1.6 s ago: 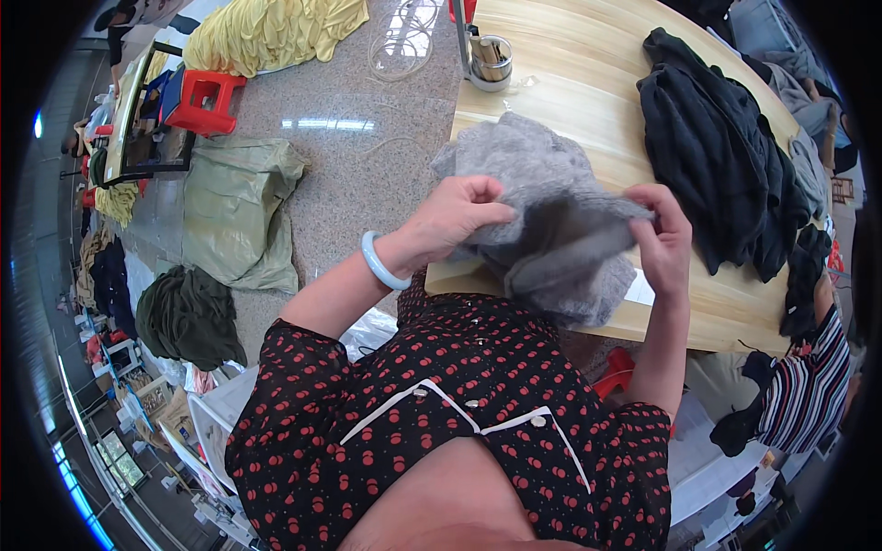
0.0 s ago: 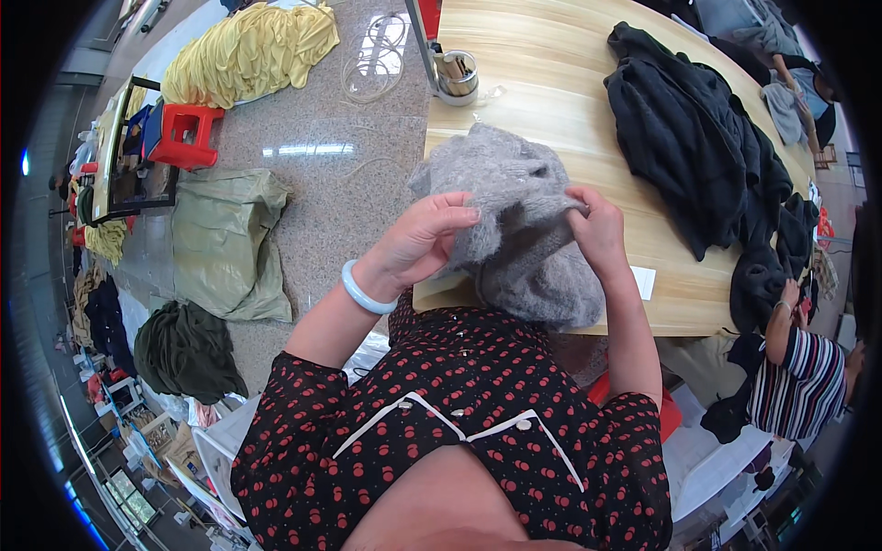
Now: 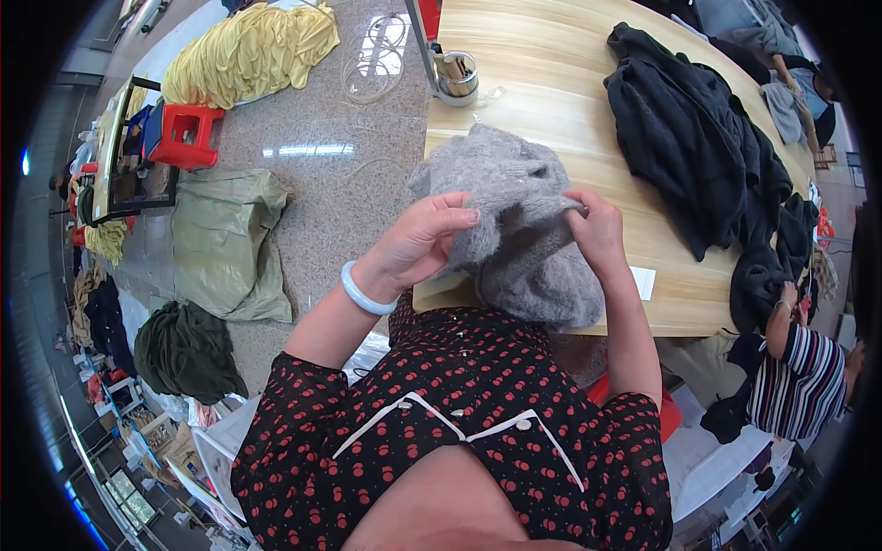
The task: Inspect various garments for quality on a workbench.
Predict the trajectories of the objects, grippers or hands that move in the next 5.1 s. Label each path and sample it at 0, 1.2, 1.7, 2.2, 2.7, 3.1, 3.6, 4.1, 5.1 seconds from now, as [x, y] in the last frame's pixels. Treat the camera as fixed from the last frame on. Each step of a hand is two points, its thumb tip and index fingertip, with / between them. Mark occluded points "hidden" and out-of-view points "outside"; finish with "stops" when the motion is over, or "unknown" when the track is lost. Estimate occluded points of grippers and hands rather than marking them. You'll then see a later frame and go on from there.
fuzzy gray knit cardigan: [513, 220] [507, 240] [501, 241] [497, 245] [497, 239] [492, 237] [492, 234] [490, 229] [495, 221]
left hand: [478, 213]/[496, 203] [506, 187]/[510, 186] [490, 203]/[491, 189] [480, 208]/[485, 197] [480, 203]/[486, 191] [478, 197]/[480, 190] [476, 197]/[476, 188] [483, 179]/[493, 170] [464, 227]/[462, 236]
right hand: [575, 207]/[572, 188] [543, 216]/[528, 195] [524, 207]/[511, 189] [509, 205]/[497, 179] [511, 201]/[498, 183] [501, 200]/[493, 185] [500, 194]/[494, 178] [515, 196]/[506, 176] [545, 201]/[533, 191]

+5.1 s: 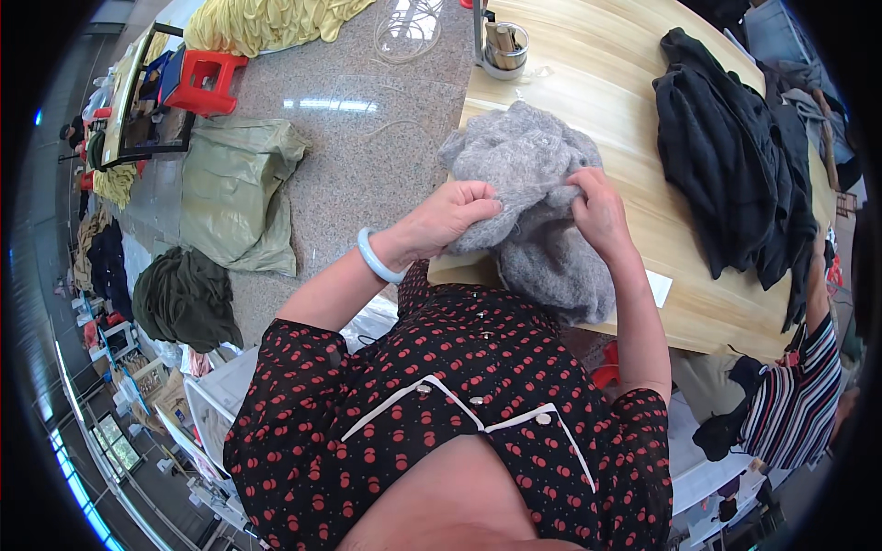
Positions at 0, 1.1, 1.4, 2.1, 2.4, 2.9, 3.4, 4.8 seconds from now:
fuzzy gray knit cardigan: [532, 204] [538, 170] [534, 198] [548, 211] [537, 211] [531, 215] [527, 215] [518, 207]
left hand: [500, 205]/[497, 214] [508, 187]/[513, 185] [483, 219]/[497, 212] [521, 169]/[532, 161] [533, 161]/[547, 153] [520, 185]/[529, 171] [507, 182]/[526, 171] [526, 155]/[532, 158]
right hand: [584, 191]/[573, 178] [537, 200]/[535, 185] [587, 206]/[583, 178] [622, 194]/[618, 175] [578, 186]/[569, 164] [552, 188]/[545, 171] [549, 182]/[533, 161] [555, 175]/[544, 159]

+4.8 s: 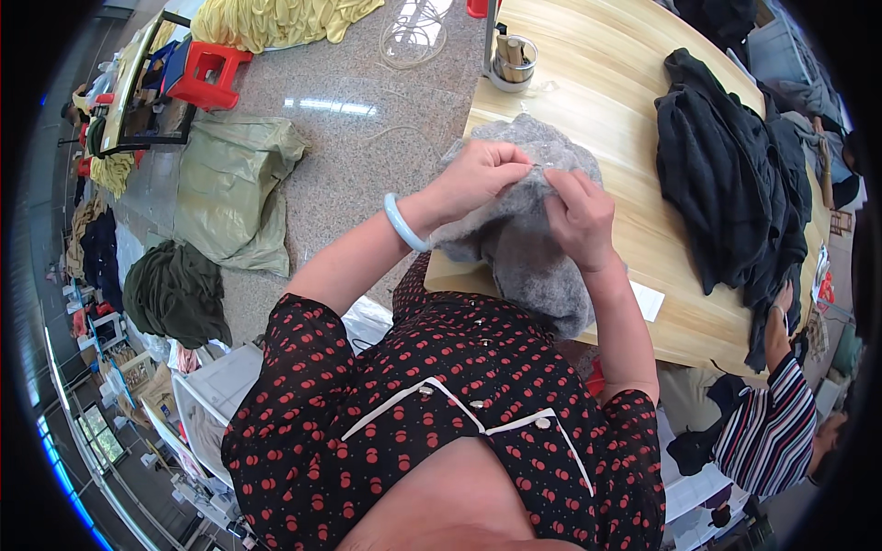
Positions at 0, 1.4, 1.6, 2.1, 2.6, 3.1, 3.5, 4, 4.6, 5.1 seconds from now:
fuzzy gray knit cardigan: [521, 220] [433, 242] [398, 237] hidden outside hidden hidden hidden hidden hidden
black buttoned cardigan: [719, 171] [719, 171] [719, 171] [719, 171] [719, 171] [732, 164] [754, 224] [802, 327] [782, 298] [714, 329]
left hand: [532, 169]/[537, 173] [330, 281]/[342, 260] [290, 227]/[303, 217] unknown
right hand: [559, 190]/[549, 174] [512, 213]/[511, 191] [560, 248]/[564, 239] [620, 226]/[620, 223] [725, 158]/[735, 150] [713, 185]/[710, 171] [823, 321]/[828, 266] unknown

